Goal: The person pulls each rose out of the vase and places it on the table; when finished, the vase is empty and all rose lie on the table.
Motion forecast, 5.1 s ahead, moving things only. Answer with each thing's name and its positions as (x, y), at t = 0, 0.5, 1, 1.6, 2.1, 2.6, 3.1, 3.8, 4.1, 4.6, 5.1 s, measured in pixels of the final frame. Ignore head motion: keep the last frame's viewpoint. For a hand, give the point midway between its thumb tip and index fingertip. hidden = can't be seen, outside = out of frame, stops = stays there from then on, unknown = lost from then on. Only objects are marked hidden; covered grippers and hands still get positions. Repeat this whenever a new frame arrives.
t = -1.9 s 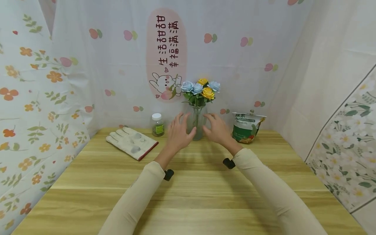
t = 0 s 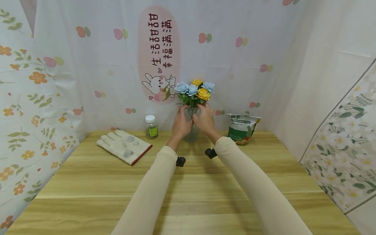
yellow rose: (203, 95) (202, 94) (203, 87) (200, 85) (197, 87) (199, 79) (219, 73) (239, 62) (244, 60) (239, 73) (238, 101)
right hand: (197, 108) (198, 106) (201, 96) (198, 96) (195, 100) (198, 94) (209, 89) (223, 79) (226, 80) (229, 94) (232, 121)

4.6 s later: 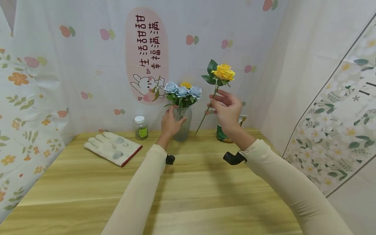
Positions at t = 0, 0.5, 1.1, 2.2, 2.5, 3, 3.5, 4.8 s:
yellow rose: (224, 73) (224, 100) (224, 118) (237, 136) (238, 139) (235, 139) (235, 140) (234, 143)
right hand: (215, 93) (219, 120) (224, 137) (243, 151) (244, 154) stops

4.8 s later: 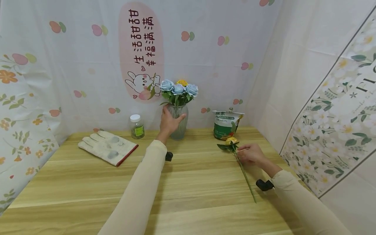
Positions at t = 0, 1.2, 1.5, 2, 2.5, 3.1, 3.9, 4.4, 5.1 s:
light blue rose: (192, 90) (192, 90) (192, 90) (192, 90) (192, 90) (191, 90) (195, 83) (201, 72) (209, 60)
right hand: (240, 152) (214, 138) (204, 132) (190, 117) (183, 108) (181, 107) (185, 100) (190, 88) (197, 78)

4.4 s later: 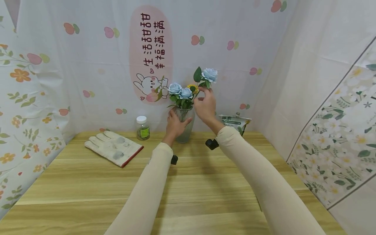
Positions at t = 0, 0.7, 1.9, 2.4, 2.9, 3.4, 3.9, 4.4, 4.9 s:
light blue rose: (209, 76) (219, 64) (226, 72) (231, 73) (233, 84) (228, 96) (223, 111) (211, 123) (221, 130)
right hand: (199, 92) (206, 81) (209, 96) (219, 103) (220, 114) (222, 125) (221, 139) (222, 151) (227, 157)

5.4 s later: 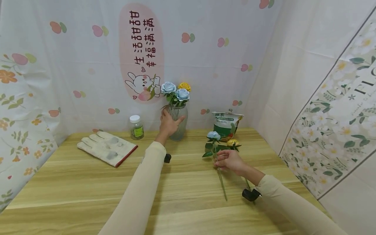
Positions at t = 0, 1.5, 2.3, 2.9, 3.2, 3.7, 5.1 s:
right hand: (218, 159) (214, 160) (216, 160) (217, 155) (209, 151) (195, 141) (184, 110)

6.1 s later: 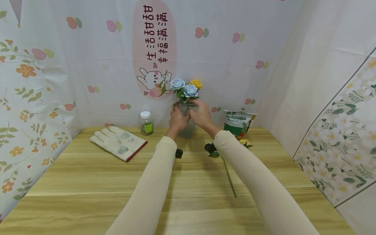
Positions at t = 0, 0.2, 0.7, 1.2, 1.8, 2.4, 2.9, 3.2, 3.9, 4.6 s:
light blue rose: (190, 91) (191, 91) (193, 89) (195, 83) (201, 79) (211, 74) (217, 69) (223, 68) (243, 61) (233, 80)
right hand: (191, 106) (189, 107) (191, 103) (192, 96) (196, 89) (203, 85) (208, 81) (211, 80) (225, 75) (222, 95)

